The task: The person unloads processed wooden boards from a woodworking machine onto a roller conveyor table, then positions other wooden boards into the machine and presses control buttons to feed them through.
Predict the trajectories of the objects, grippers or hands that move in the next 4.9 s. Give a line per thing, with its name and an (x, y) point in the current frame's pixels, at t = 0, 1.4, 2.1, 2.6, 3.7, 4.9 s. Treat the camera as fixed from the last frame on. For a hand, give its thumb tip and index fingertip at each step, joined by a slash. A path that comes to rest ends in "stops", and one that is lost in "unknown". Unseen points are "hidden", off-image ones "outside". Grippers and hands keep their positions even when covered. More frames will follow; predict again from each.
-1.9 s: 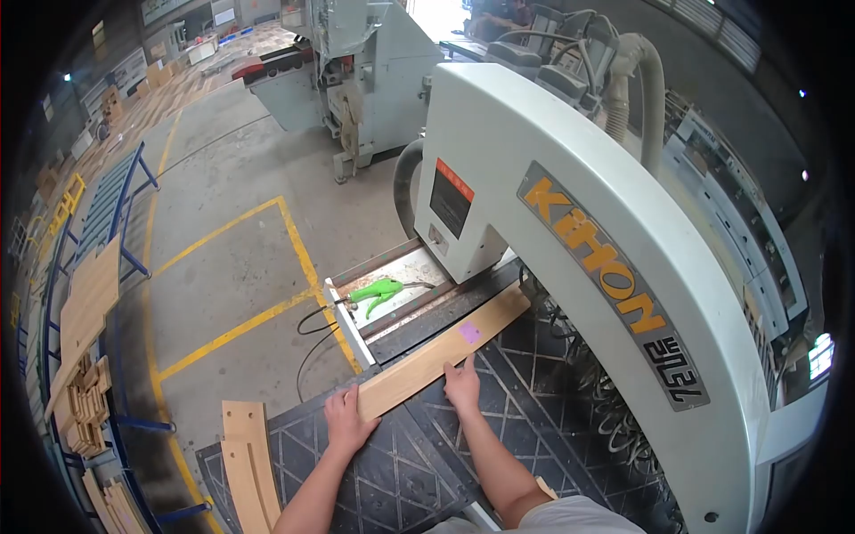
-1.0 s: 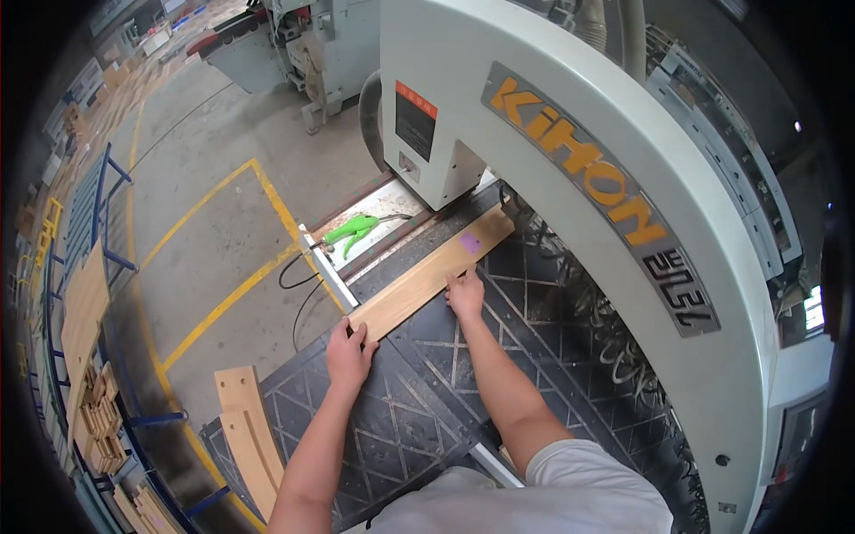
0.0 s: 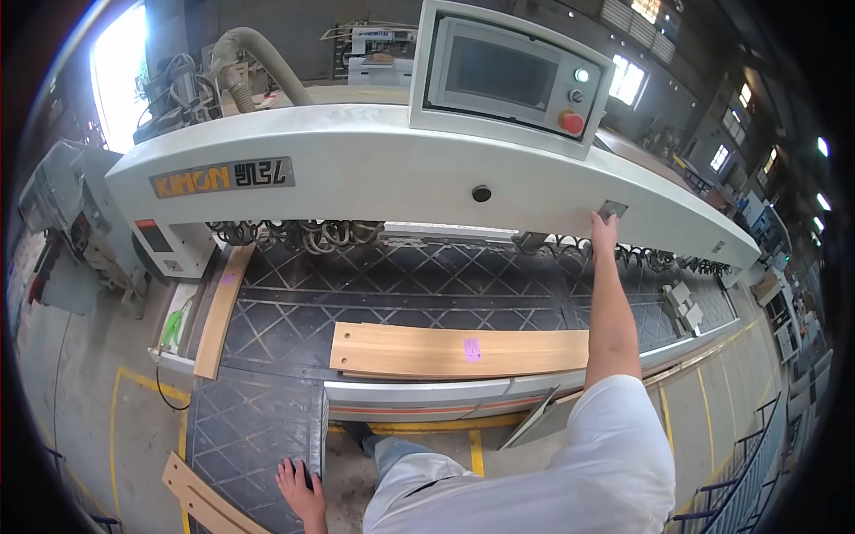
left hand: (315, 478)/(299, 464) (302, 489)/(284, 478) stops
right hand: (593, 213)/(612, 214) (473, 149)/(479, 135) unknown

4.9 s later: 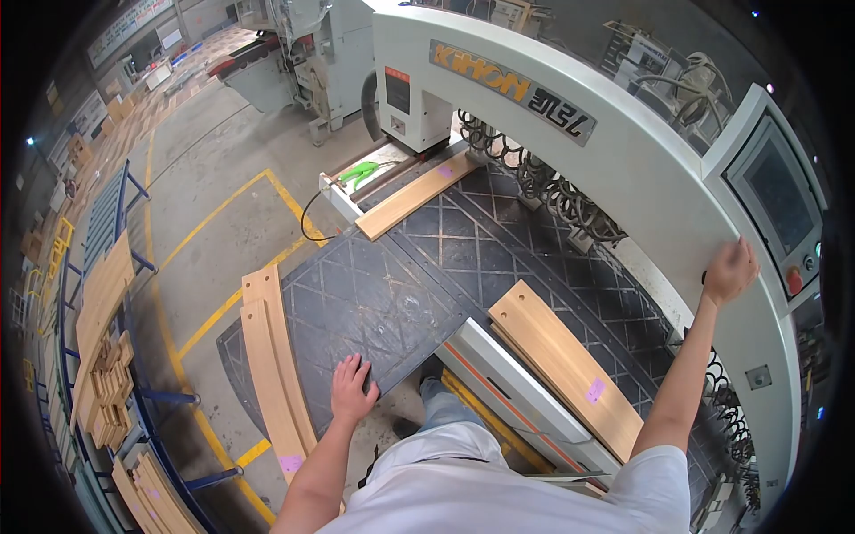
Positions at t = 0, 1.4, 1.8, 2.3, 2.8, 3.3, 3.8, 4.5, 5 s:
left hand: (373, 384)/(367, 364) (374, 385)/(368, 365) (374, 385)/(369, 365) (374, 384)/(369, 365) (374, 383)/(370, 364) (374, 383)/(370, 363) (373, 378)/(369, 359) (375, 246)/(359, 225) (384, 235)/(368, 209)

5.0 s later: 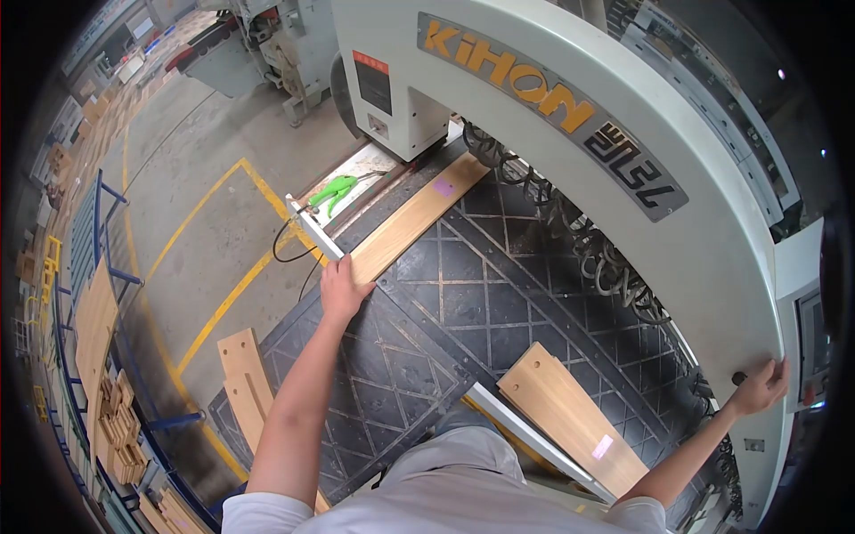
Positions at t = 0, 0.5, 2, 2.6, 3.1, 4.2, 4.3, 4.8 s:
light wooden board with one end hole and pink label: (417, 218) (414, 287) (351, 444) (313, 441) (306, 433) (303, 414) stops
left hand: (371, 288)/(347, 257) (370, 394)/(343, 355) outside outside outside/(282, 533) outside/(323, 531) stops
right hand: (776, 362)/(787, 356) (773, 360)/(786, 356) (367, 389)/(324, 389) (329, 418)/(281, 404) (298, 471)/(264, 437) (288, 464)/(269, 434) (287, 466)/(268, 436) (289, 482)/(271, 453)

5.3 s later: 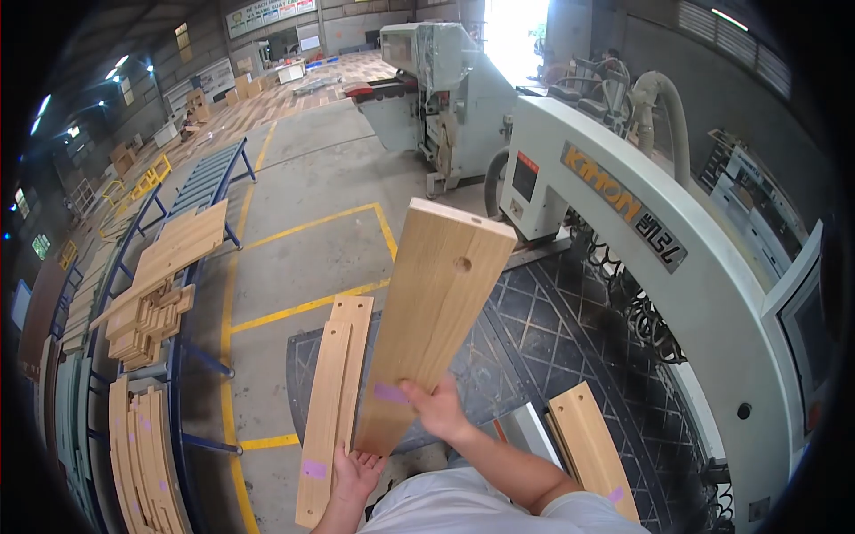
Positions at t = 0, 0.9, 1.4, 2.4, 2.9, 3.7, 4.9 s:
light wooden board with one end hole and pink label: (417, 340) (413, 303) (409, 270) (368, 422) (373, 414) stops
left hand: (340, 439)/(368, 440) (368, 435)/(387, 439) (382, 428)/(402, 435) (350, 509)/(349, 508) (304, 521)/(309, 518) (312, 479)/(282, 458) (324, 462)/(299, 444)
right hand: (400, 382)/(394, 369) (391, 379)/(390, 341) (368, 267)/(425, 204) (381, 389)/(379, 385) (375, 389)/(377, 389) (435, 435)/(438, 429) (571, 480)/(600, 452)

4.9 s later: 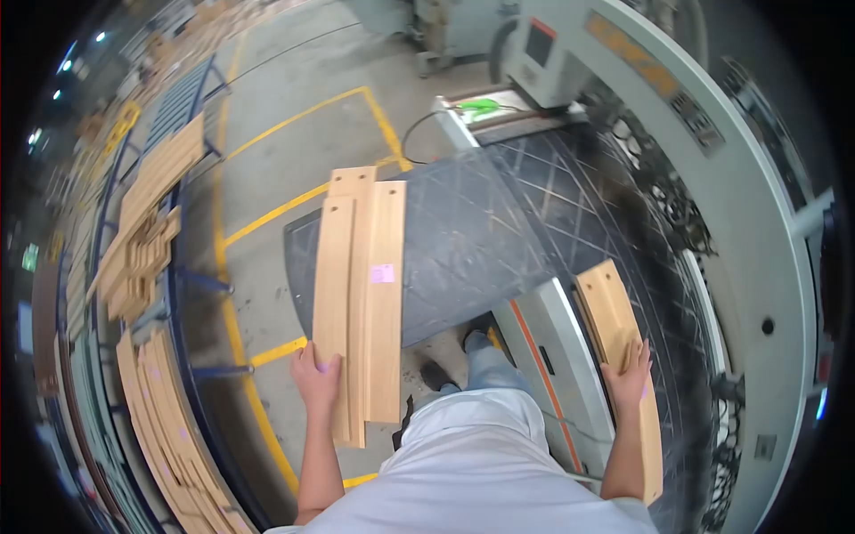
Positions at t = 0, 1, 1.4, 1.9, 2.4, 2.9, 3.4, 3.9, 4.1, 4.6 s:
light wooden board with one end hole and pink label: (385, 299) (380, 296) (374, 308) (368, 316) (368, 317) (344, 316) (341, 314) (345, 302) (337, 301) (338, 284)
light wooden board with one end hole and pink label: (330, 307) (332, 307) (331, 311) (329, 312) (330, 312) (325, 315) (322, 314) (342, 305) (348, 299) (349, 278)
wider light wooden board with two end holes: (357, 300) (357, 300) (357, 300) (357, 300) (357, 300) (357, 300) (342, 309) (351, 282) stops
left hand: (339, 363)/(309, 347) (347, 377)/(305, 358) (345, 381)/(307, 355) (337, 373)/(309, 355) (334, 372)/(310, 354) (328, 369)/(317, 350) (321, 352)/(315, 338) (358, 292)/(318, 264) (354, 289)/(316, 261) (354, 282)/(326, 254)
right hand: (603, 369)/(632, 340) (376, 375)/(376, 359) (372, 385)/(373, 369) (367, 390)/(375, 383) (371, 369)/(370, 365) (352, 376)/(352, 373) (349, 376)/(364, 365) (377, 344)/(382, 318) (386, 341)/(391, 319) (382, 344)/(384, 331)

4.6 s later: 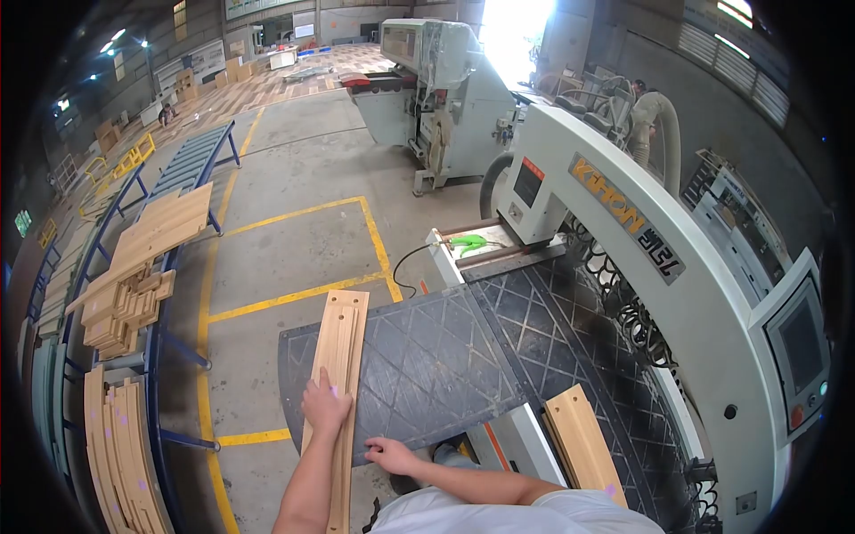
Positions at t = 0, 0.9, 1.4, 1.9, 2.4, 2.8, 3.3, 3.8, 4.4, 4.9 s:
light wooden board with one end hole and pink label: (330, 398) (334, 417) (328, 425) outside outside (189, 510) (129, 394) (105, 330) (99, 296) (105, 298)
light wooden board with one end hole and pink label: (341, 394) (330, 415) (321, 426) outside outside (182, 504) (125, 389) (103, 326) (97, 300) (103, 301)
wider light wooden board with two end holes: (351, 388) (314, 407) (302, 432) outside outside (143, 493) (96, 370) (83, 308) (81, 286) (90, 287)
left hand: (345, 398)/(322, 370) (292, 522)/(285, 533) (317, 522)/(321, 528) outside unknown
right hand: (366, 455)/(367, 443) (363, 345)/(368, 336) (331, 313)/(327, 302) (269, 436)/(257, 414) (197, 497)/(181, 457) (184, 428)/(187, 400) (162, 346)/(178, 327) (135, 304)/(149, 294) (120, 281)/(135, 274) (120, 277)/(134, 271)

